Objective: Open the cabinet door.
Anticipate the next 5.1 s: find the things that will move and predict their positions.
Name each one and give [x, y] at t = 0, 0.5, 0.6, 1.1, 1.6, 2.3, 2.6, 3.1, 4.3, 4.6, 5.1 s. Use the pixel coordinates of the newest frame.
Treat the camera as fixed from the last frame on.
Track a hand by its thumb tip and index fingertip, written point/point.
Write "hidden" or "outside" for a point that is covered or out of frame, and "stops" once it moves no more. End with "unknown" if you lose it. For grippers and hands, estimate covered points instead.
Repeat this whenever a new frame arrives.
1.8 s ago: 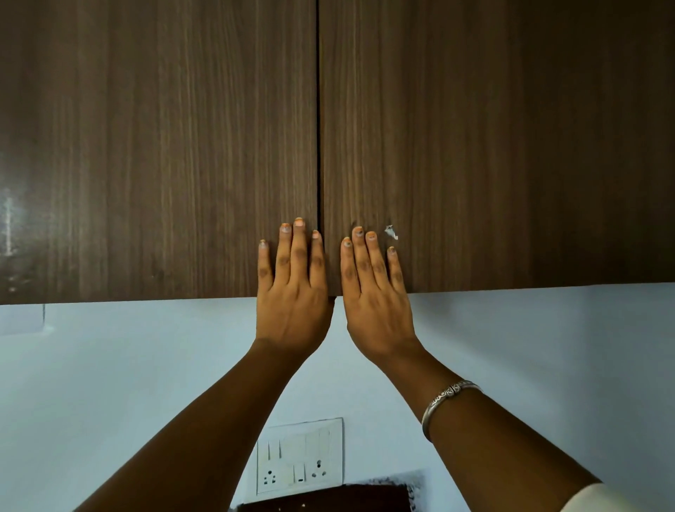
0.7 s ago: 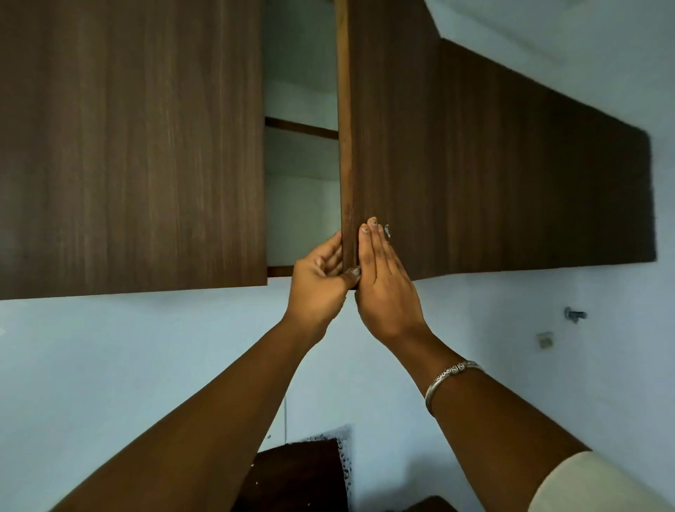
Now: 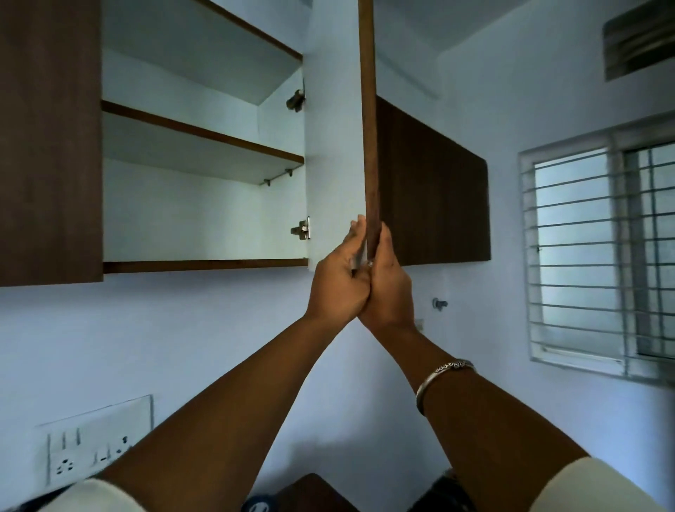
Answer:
right wooden cabinet door: [343, 132] [401, 149] [409, 150] [420, 154] [420, 154] [420, 154] [420, 154] [420, 154] hidden hidden hidden
left wooden cabinet door: [51, 143] [51, 143] [51, 143] [51, 143] [51, 143] [51, 143] [51, 143] outside outside outside hidden
left hand: [372, 257]/[360, 211] [458, 258]/[449, 224] [463, 262]/[455, 232] [476, 281]/[471, 247] [377, 311]/[369, 249] [119, 323]/[139, 257] [94, 304]/[123, 245] [94, 277]/[123, 241] outside outside unknown
right hand: [350, 259]/[375, 220] [454, 246]/[439, 242] unknown

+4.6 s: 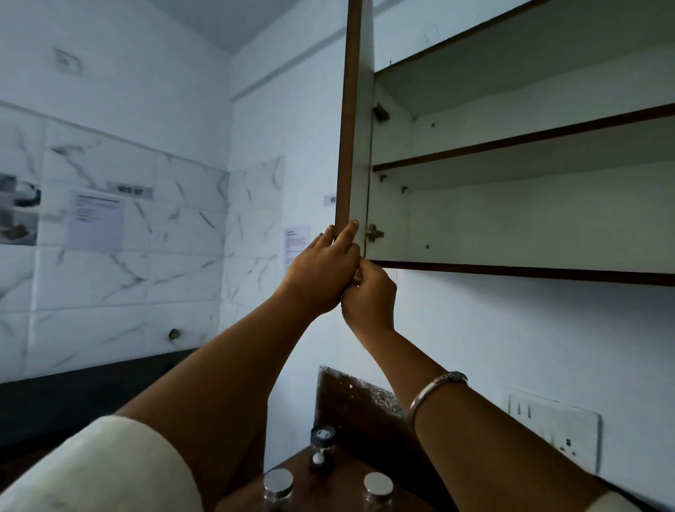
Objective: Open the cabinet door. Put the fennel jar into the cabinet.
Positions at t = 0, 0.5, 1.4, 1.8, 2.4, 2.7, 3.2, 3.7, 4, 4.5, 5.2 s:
left wooden cabinet door: [355, 121] [308, 159] [311, 216] stops
left hand: [345, 268]/[352, 245] [233, 270]/[242, 237] [230, 314]/[242, 269] [257, 372]/[267, 325] outside outside outside outside outside outside outside
right hand: [357, 281]/[344, 278] [226, 270]/[225, 253] [224, 306]/[245, 271] [254, 365]/[271, 333] outside outside outside outside outside outside outside

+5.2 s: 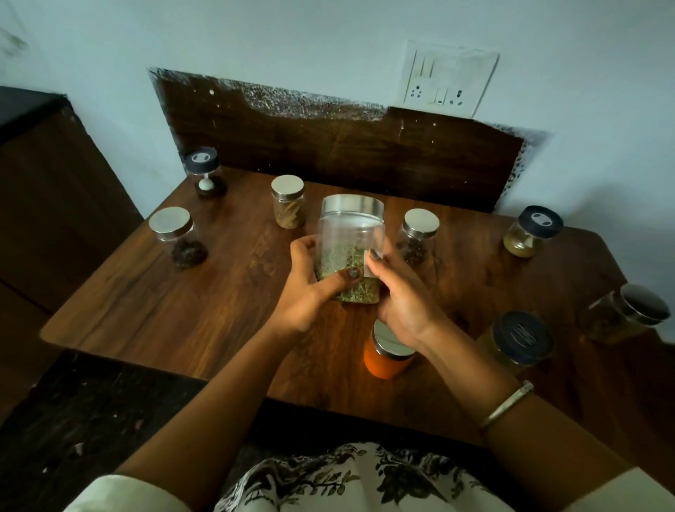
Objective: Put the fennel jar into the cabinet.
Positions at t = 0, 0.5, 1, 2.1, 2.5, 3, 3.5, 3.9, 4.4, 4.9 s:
fennel jar with silver lid: [351, 249] [347, 253] [343, 246] [290, 124] outside outside outside outside outside outside
left hand: [363, 278]/[328, 242] [368, 286]/[326, 222] [344, 295]/[307, 204] [298, 196]/[258, 69] [261, 1]/outside outside outside outside outside outside
right hand: [361, 253]/[357, 225] [364, 252]/[372, 211] [349, 309]/[374, 214] [304, 196]/[354, 74] [280, 14]/outside outside outside outside outside outside

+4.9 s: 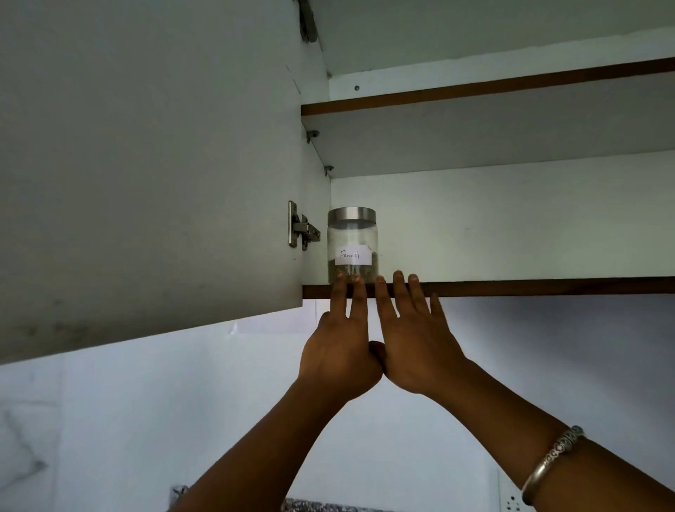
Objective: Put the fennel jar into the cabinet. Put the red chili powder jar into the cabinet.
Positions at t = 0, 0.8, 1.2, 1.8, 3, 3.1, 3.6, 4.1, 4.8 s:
left hand: [381, 343]/[359, 272] outside unknown
right hand: [363, 339]/[378, 273] outside unknown

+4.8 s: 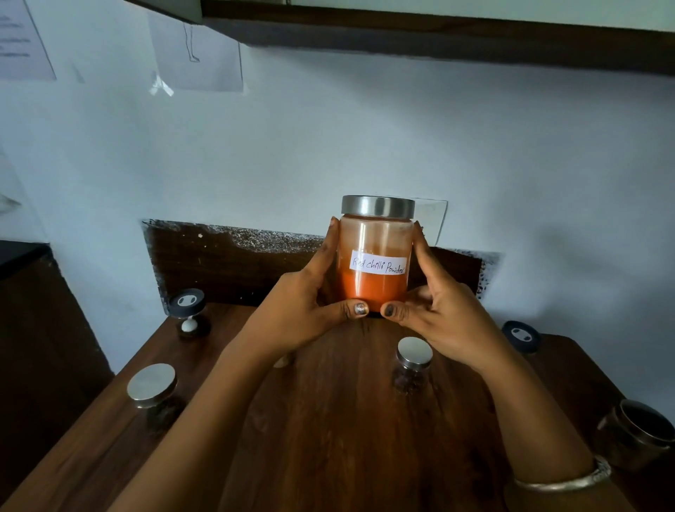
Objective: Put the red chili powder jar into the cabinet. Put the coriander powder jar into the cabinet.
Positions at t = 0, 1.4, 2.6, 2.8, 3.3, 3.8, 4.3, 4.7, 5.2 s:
red chili powder jar with silver lid: [376, 253] outside outside stops
left hand: [367, 303]/[331, 209] outside [308, 27]/outside [312, 39]/outside [349, 149]/[345, 81] [480, 407]/[474, 338] outside/[549, 456] outside/[515, 460] outside/[515, 433]
right hand: [381, 307]/[419, 217] outside [305, 21]/outside [303, 38]/outside [345, 142]/[352, 84] [462, 392]/[483, 339] outside/[578, 485] outside/[572, 456] [546, 500]/[577, 460]

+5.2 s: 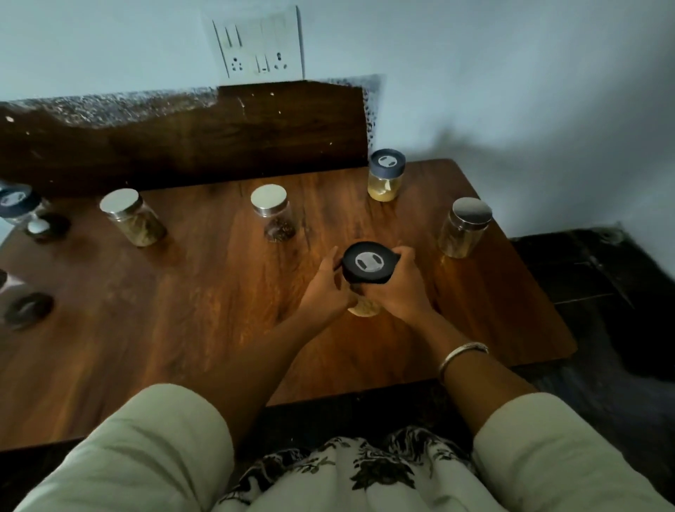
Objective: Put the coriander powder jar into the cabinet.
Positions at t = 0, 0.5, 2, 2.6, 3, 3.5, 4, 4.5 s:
coriander powder jar with dark lid: [368, 277] [315, 210] [253, 149] [188, 83] outside outside outside outside
left hand: [357, 300]/[335, 244] [329, 243]/[283, 165] [220, 206]/[146, 76] [150, 142]/[70, 32] outside outside outside outside
right hand: [350, 288]/[386, 253] [293, 192]/[333, 164] [241, 213]/[270, 71] [186, 134]/outside outside outside outside outside

